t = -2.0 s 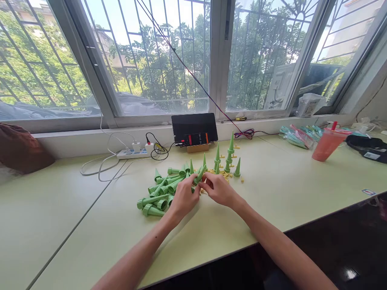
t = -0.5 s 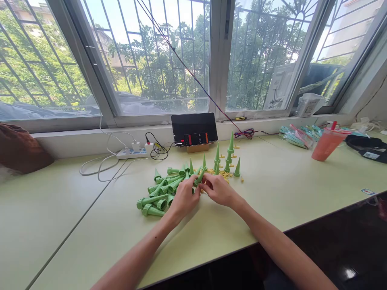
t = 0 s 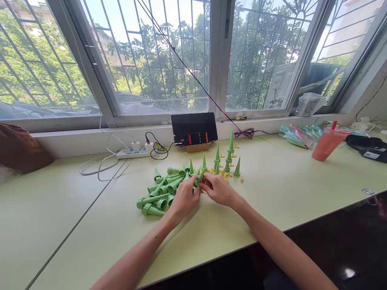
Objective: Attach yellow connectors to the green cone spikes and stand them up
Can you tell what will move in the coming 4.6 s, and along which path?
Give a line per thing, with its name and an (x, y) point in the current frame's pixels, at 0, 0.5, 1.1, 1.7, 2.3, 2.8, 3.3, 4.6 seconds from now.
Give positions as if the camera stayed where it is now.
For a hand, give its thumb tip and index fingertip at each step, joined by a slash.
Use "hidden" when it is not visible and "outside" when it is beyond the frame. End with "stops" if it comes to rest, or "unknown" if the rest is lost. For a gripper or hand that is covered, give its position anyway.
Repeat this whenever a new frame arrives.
right hand: (202, 185)/(206, 188) (202, 185)/(206, 189) (202, 185)/(206, 188) (202, 180)/(205, 184) (203, 177)/(207, 182) (204, 176)/(206, 182) (203, 177)/(207, 184) (204, 174)/(207, 180)

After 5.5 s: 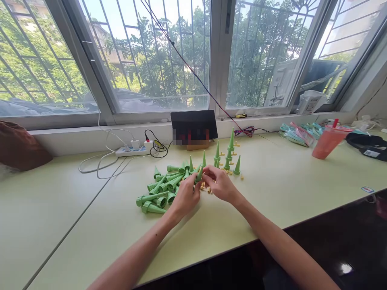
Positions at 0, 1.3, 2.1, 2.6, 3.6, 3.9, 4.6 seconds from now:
green cone spike: (199, 175) (200, 172) (199, 167) (199, 168) (199, 167) (199, 168) (203, 174)
right hand: (203, 176)/(201, 177) (206, 169)/(209, 175) (204, 171)/(206, 176) (204, 173)/(207, 178) (203, 172)/(206, 178) (206, 170)/(207, 176) (208, 172)/(210, 176)

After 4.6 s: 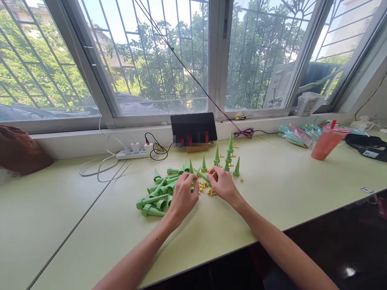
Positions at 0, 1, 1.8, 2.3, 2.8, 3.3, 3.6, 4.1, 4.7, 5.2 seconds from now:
green cone spike: (203, 176) hidden hidden hidden hidden hidden hidden (209, 181) stops
green cone spike: hidden (194, 176) (195, 176) (197, 185) (202, 186) (203, 183) (203, 181) (195, 176) (195, 178) (195, 179)
left hand: (197, 181)/(199, 181) (190, 182)/(188, 180) (195, 190)/(195, 186) (205, 185)/(203, 178) (209, 188)/(211, 180) (205, 188)/(211, 173) (202, 190)/(207, 171) (199, 180)/(199, 179) stops
right hand: (208, 174)/(210, 177) (206, 179)/(206, 183) (205, 179)/(206, 185) (202, 174)/(201, 183) (202, 173)/(201, 174) (207, 168)/(207, 171) (207, 168)/(209, 174) (218, 163)/(218, 166) (213, 170)/(209, 171) (215, 170)/(210, 166)

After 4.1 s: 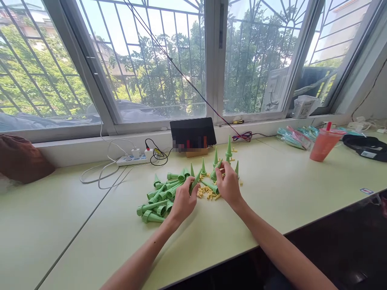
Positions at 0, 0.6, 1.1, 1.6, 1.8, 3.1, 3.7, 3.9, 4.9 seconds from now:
left hand: (199, 185)/(200, 184) (199, 184)/(199, 185) (200, 185)/(200, 187) (198, 185)/(199, 190) (198, 187)/(199, 188) (198, 188)/(197, 181) (199, 189)/(200, 192) (200, 191)/(201, 194) (199, 193)/(202, 195)
right hand: (217, 168)/(217, 170) (213, 174)/(209, 175) (215, 175)/(210, 171) (211, 176)/(208, 175) (205, 184)/(203, 185) unknown

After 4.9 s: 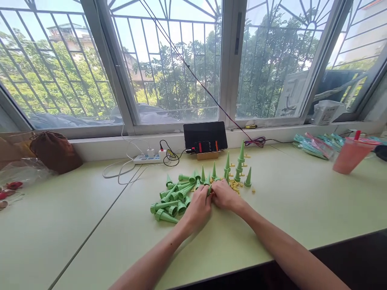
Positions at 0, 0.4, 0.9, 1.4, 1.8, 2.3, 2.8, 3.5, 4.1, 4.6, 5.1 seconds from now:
green cone spike: (209, 189) (205, 185) (196, 181) (195, 182) (202, 183) (206, 187) (199, 183) (190, 178) (190, 174) stops
left hand: (210, 195)/(212, 198) (207, 188)/(210, 191) (202, 180)/(202, 180) (203, 181)/(202, 185) (205, 186)/(205, 192) (208, 187)/(207, 195) unknown
right hand: (215, 194)/(215, 197) (211, 189)/(212, 194) (207, 184)/(207, 187) (205, 186)/(205, 190) (218, 167)/(214, 172) unknown

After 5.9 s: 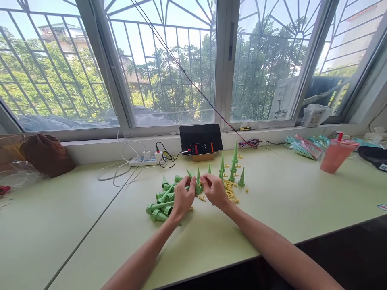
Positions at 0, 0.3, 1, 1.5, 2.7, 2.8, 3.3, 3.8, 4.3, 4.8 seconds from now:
green cone spike: (190, 177) (191, 177) (188, 179) (194, 184) (195, 184) (195, 184) (198, 185) (195, 183) stops
left hand: (197, 178)/(192, 188) (197, 178)/(194, 187) (196, 179)/(193, 185) (203, 185)/(198, 181) (206, 185)/(202, 186) stops

